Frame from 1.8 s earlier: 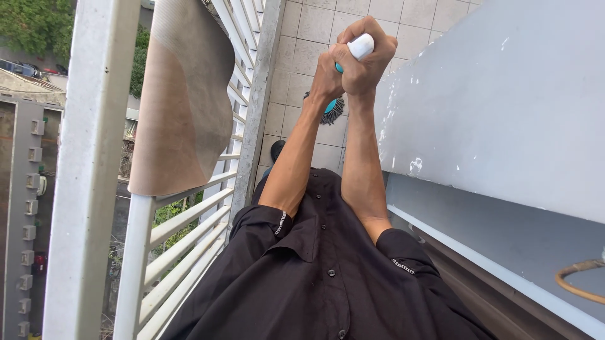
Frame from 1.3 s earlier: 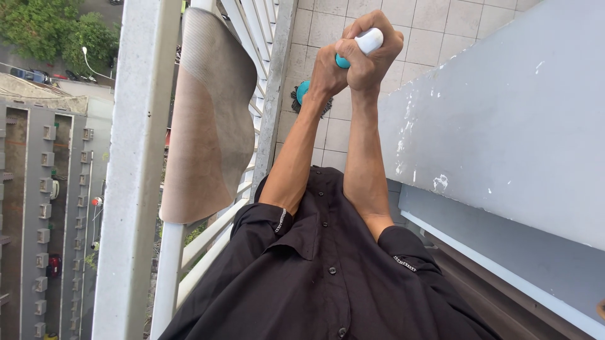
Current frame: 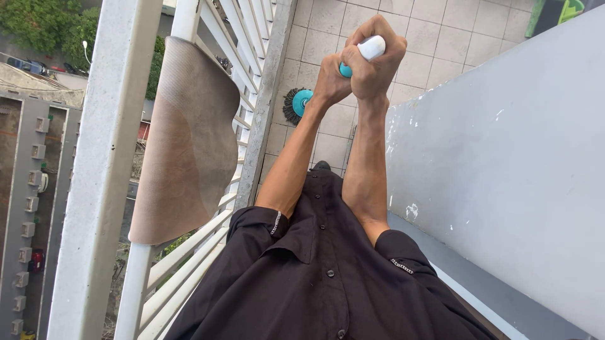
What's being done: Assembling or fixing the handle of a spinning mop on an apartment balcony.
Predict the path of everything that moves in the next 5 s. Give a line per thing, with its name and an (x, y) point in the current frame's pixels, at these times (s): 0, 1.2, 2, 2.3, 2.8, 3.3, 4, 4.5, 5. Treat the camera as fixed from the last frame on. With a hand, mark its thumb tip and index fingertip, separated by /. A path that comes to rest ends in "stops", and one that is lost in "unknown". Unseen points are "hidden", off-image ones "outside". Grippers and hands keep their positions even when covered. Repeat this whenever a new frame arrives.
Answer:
teal and white spin mop: (342, 72) (351, 55) (315, 28) (308, 21) (306, 17) (309, 19) (320, 20) (325, 20) (330, 26)
left hand: (365, 71)/(354, 73) (377, 57)/(373, 53) (337, 25)/(334, 23) (334, 22)/(330, 21) (328, 19)/(322, 23) (335, 26)/(331, 24) (344, 28)/(340, 19) (354, 29)/(350, 23) (358, 26)/(353, 23)
right hand: (352, 48)/(360, 49) (352, 17)/(362, 20) outside outside outside outside outside outside outside

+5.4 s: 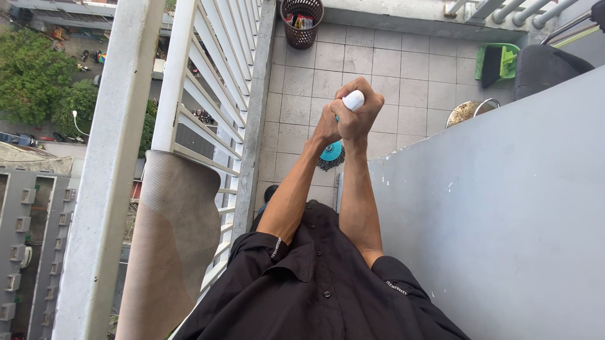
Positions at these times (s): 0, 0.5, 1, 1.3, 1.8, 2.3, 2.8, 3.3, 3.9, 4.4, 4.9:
left hand: (355, 114)/(350, 115) (357, 119)/(350, 116) (352, 120)/(349, 115) (349, 118)/(345, 115) (356, 116)/(348, 113) (354, 116)/(348, 115) (354, 114)/(350, 105) (356, 119)/(344, 116) (354, 115)/(347, 98) (357, 117)/(349, 119) (350, 120)/(347, 120)
right hand: (338, 99)/(344, 100) (343, 97)/(350, 95) (351, 100)/(358, 97) (352, 98)/(359, 96) (354, 93)/(360, 94) (343, 92)/(349, 91) (326, 97)/(330, 99) (310, 103)/(315, 103) (323, 96)/(328, 97) (345, 93)/(352, 93) (359, 101)/(365, 99)

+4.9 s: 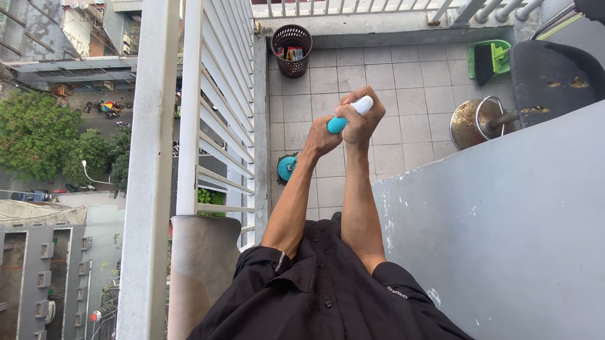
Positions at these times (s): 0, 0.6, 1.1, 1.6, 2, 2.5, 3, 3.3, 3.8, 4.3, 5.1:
teal and white spin mop: (335, 126) (335, 127) (338, 129) (339, 126) (337, 127) (336, 130) (342, 129) (346, 127) (356, 122) (356, 123) (348, 123)
left hand: (340, 128)/(337, 128) (343, 129)/(338, 130) (346, 129)/(341, 129) (355, 124)/(348, 125) (352, 116)/(344, 106) (351, 121)/(342, 114) (353, 119)/(344, 106) (364, 123)/(358, 116) (362, 125)/(360, 126) (361, 129)/(357, 130) (358, 129)/(352, 126)
right hand: (343, 107)/(348, 105) (347, 109)/(352, 106) (347, 108)/(352, 107) (340, 106)/(346, 106) (326, 108)/(331, 108) (315, 115)/(320, 116) (326, 111)/(330, 110) (344, 106)/(347, 105) (360, 101)/(367, 99) (368, 105)/(374, 102) (354, 102)/(362, 102)

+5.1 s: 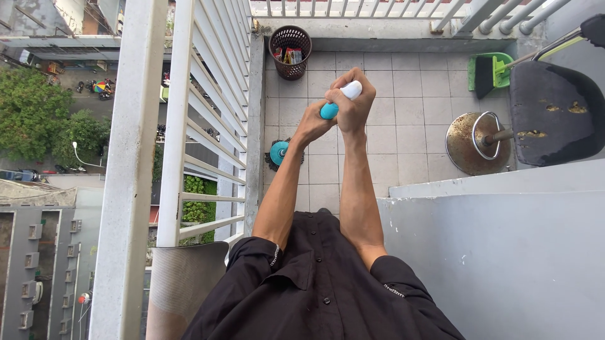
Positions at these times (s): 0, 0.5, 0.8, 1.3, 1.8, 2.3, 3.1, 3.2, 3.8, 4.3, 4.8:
teal and white spin mop: (328, 111) (320, 109) (316, 112) (315, 112) (316, 109) (320, 107) (321, 112) (321, 111) (324, 117) (327, 123) (341, 125)
left hand: (341, 118)/(335, 115) (336, 111)/(334, 112) (334, 111)/(333, 112) (336, 106)/(330, 94) (341, 110)/(334, 106) (344, 110)/(335, 108) (345, 114)/(333, 103) (343, 113)/(332, 105) (339, 111)/(334, 106) (343, 119)/(337, 116) (349, 126)/(344, 126)
right hand: (332, 90)/(340, 90) (319, 87)/(325, 86) (311, 88)/(316, 88) (298, 90)/(304, 90) (295, 89)/(301, 89) (297, 87)/(303, 87) (289, 98)/(295, 95) (290, 98)/(297, 94) (301, 100)/(307, 100) (324, 107)/(332, 105) (349, 113)/(357, 109)

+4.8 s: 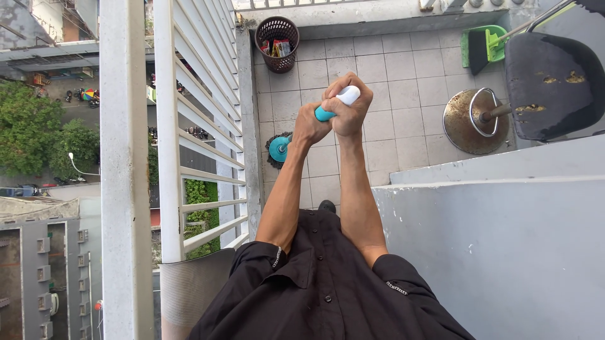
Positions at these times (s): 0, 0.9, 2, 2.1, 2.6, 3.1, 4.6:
left hand: (333, 115)/(329, 116) (336, 116)/(328, 114) (343, 111)/(337, 98) (342, 112)/(338, 101) (345, 111)/(340, 103) (347, 107)/(341, 96) (338, 107)/(332, 105)
right hand: (328, 101)/(335, 97) (327, 102)/(333, 99) (305, 104)/(310, 104) (303, 105)/(309, 105) (305, 105)/(311, 105) (304, 97)/(309, 95) (318, 95)/(327, 92)

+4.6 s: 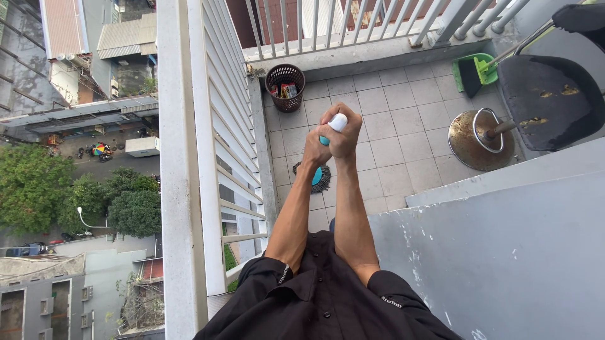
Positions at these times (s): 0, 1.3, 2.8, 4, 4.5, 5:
teal and white spin mop: (324, 141) (339, 140) (366, 129) (355, 121) stops
left hand: (337, 137)/(331, 136) (351, 139)/(346, 138) (381, 122)/(375, 112) (367, 125)/(363, 123) (360, 128)/(356, 127) (362, 126)/(356, 125)
right hand: (320, 126)/(327, 124) (343, 126)/(348, 124) (357, 110)/(362, 107) (353, 97)/(363, 100) (357, 101)/(366, 103) (358, 99)/(366, 103)

